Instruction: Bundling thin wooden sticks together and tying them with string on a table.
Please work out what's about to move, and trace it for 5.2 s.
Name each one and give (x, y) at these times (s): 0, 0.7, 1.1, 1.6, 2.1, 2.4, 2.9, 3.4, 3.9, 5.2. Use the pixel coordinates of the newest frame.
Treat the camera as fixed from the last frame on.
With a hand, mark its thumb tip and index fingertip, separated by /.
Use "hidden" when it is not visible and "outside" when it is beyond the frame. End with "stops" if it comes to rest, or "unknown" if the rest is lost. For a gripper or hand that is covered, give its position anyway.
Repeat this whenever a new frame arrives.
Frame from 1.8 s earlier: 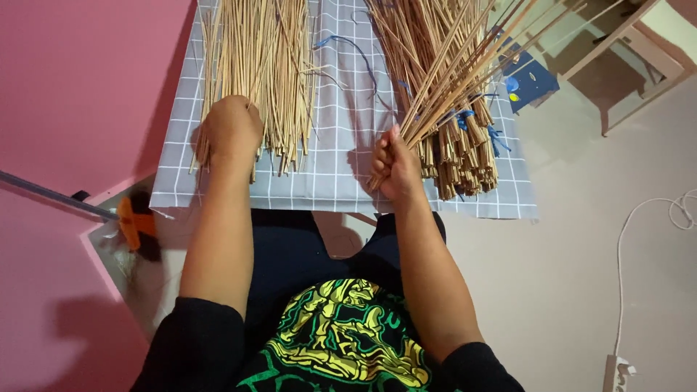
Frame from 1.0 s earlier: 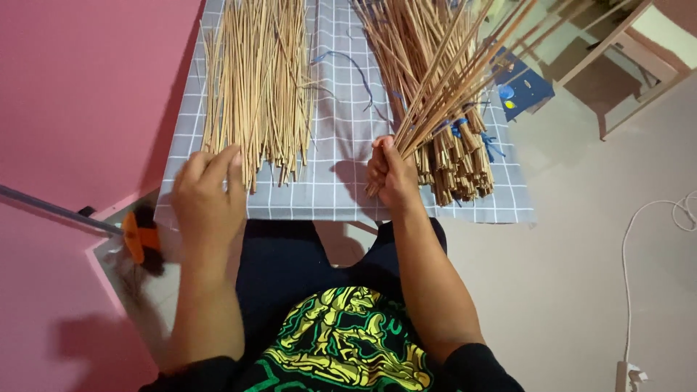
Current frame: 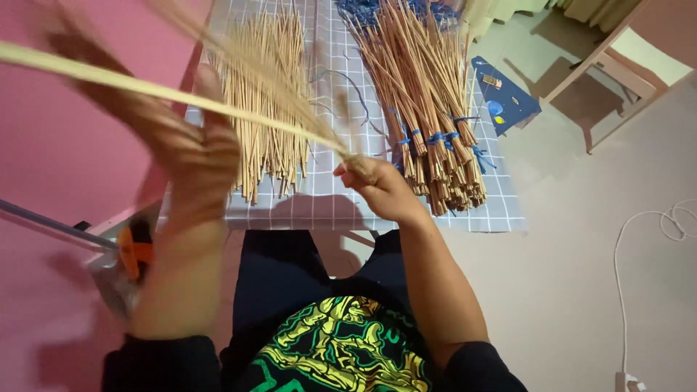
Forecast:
bundle of thin wooden sticks: (267, 93) (362, 87) (368, 89) (375, 95) (417, 99) (421, 97) (419, 95) (418, 100) (419, 96) (372, 95)
single thin wooden stick: hidden hidden hidden hidden hidden hidden hidden (289, 114) (354, 149) (345, 106)
left hand: (199, 58)/(71, 50) (392, 127)/(394, 142) (396, 117)/(382, 142) (395, 127)/(390, 126) (249, 144)/(241, 146) (265, 146)/(258, 148) (251, 144)/(248, 146) (278, 124)/(285, 115) (364, 200)/(380, 190) (354, 129)/(354, 134)
right hand: (347, 181)/(343, 185) (353, 173)/(344, 163) (352, 167)/(341, 154) (363, 179)/(370, 189) (374, 149)/(369, 173) (375, 150)/(368, 169) (373, 149)/(365, 169) (372, 150)/(372, 171) (373, 150)/(362, 167) (344, 173)/(344, 183)

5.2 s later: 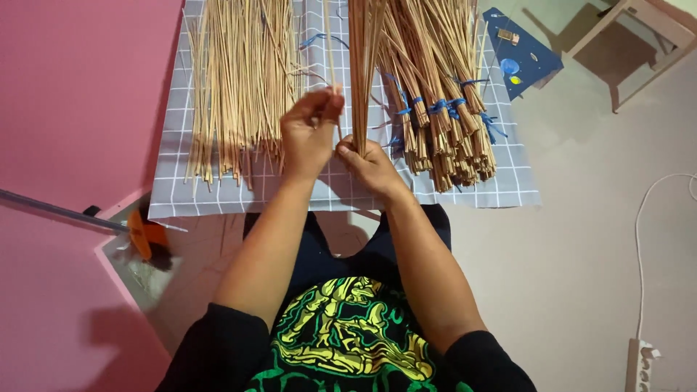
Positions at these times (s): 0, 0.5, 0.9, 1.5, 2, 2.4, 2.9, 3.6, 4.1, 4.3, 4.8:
bundle of thin wooden sticks: (365, 57) (427, 57) (415, 47) (415, 51) (414, 49) (438, 52) (414, 47) (410, 54) (455, 76) (394, 64) (346, 71)
single thin wooden stick: (332, 71) (380, 87) (371, 71) (374, 73) (376, 75) hidden hidden hidden hidden hidden hidden
single thin wooden stick: hidden hidden hidden hidden (289, 94) (374, 60) hidden hidden hidden hidden hidden
left hand: (342, 98)/(342, 103) (253, 114)/(252, 113) (243, 129)/(242, 132) (230, 95)/(216, 80) (303, 100)/(303, 84) (365, 126)/(363, 108) (252, 117)/(241, 132) (331, 132)/(333, 129) (346, 153)/(343, 149) (375, 151)/(336, 80) (367, 130)/(359, 155)
right hand: (337, 147)/(338, 158) (363, 124)/(368, 149) (357, 123)/(367, 152) (358, 123)/(369, 151) (360, 124)/(346, 137) (343, 135)/(345, 160) (368, 121)/(375, 150) (363, 123)/(348, 133) (373, 120)/(360, 128) (339, 135)/(359, 147) (334, 161)/(332, 150)

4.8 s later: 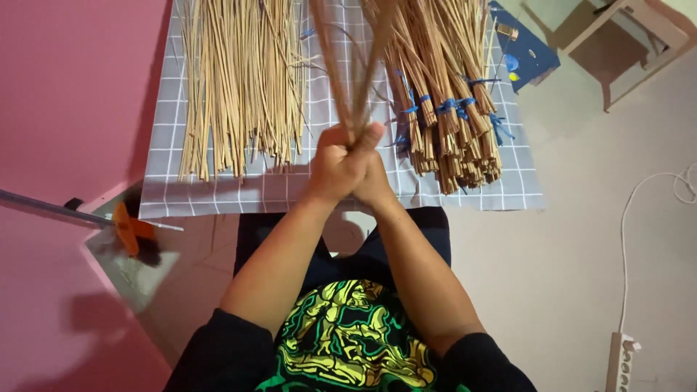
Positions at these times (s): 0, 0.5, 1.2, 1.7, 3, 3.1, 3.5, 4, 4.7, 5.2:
bundle of thin wooden sticks: (355, 71) (218, 93) (230, 189) (209, 164) (277, 166) (279, 169) (265, 188) (268, 199) (265, 207) (268, 232)
blue string: (346, 35) (346, 35) (346, 35) (346, 35) (348, 113) (363, 123) (360, 137) (386, 183) (347, 141) (376, 199)
left hand: (378, 135)/(368, 161) (280, 120)/(293, 159) (336, 201)/(337, 171) (337, 145)/(326, 142) (366, 124)/(372, 97) (363, 130)/(375, 106) (356, 146)/(371, 134) (369, 188)/(375, 181) (353, 148)/(347, 164) (360, 212)/(366, 203)
right hand: (337, 163)/(336, 152) (341, 194)/(337, 182) (352, 185)/(356, 188) (340, 139)/(362, 144) (381, 145)/(364, 135) (390, 152)/(373, 142) (403, 167)/(395, 167) (382, 137)/(381, 147) (375, 165)/(371, 171) (383, 172)/(391, 180)

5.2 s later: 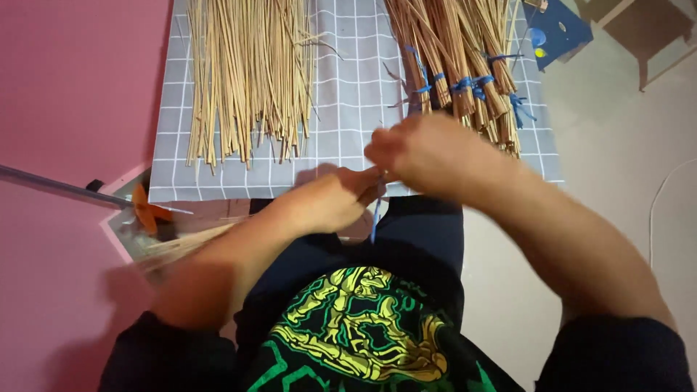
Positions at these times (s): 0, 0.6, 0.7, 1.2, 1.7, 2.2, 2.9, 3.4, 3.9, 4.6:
bundle of thin wooden sticks: (272, 220) (294, 233) (291, 232) (278, 216) (285, 203) (304, 233) (288, 175) (257, 121) (338, 74) (307, 82)
blue string: (382, 185) (350, 180) (354, 178) (355, 156) (365, 148) (380, 171) (405, 153) (412, 144) (413, 144) (370, 166)
left hand: (367, 199)/(372, 190) (365, 177)/(365, 207) (369, 177)/(370, 211) (379, 183)/(357, 172) (367, 155)/(356, 174) (382, 176)/(381, 198) (403, 170)/(382, 168) (399, 157)/(392, 146) (400, 146)/(411, 138) (369, 170)/(374, 161)
right hand: (389, 157)/(397, 165) (382, 133)/(367, 104) (389, 147)/(391, 116) (340, 237)/(338, 187) (390, 162)/(380, 156) (389, 173)/(385, 183) (411, 168)/(398, 149) (411, 152)/(408, 140) (404, 150)/(410, 138) (380, 165)/(374, 164)

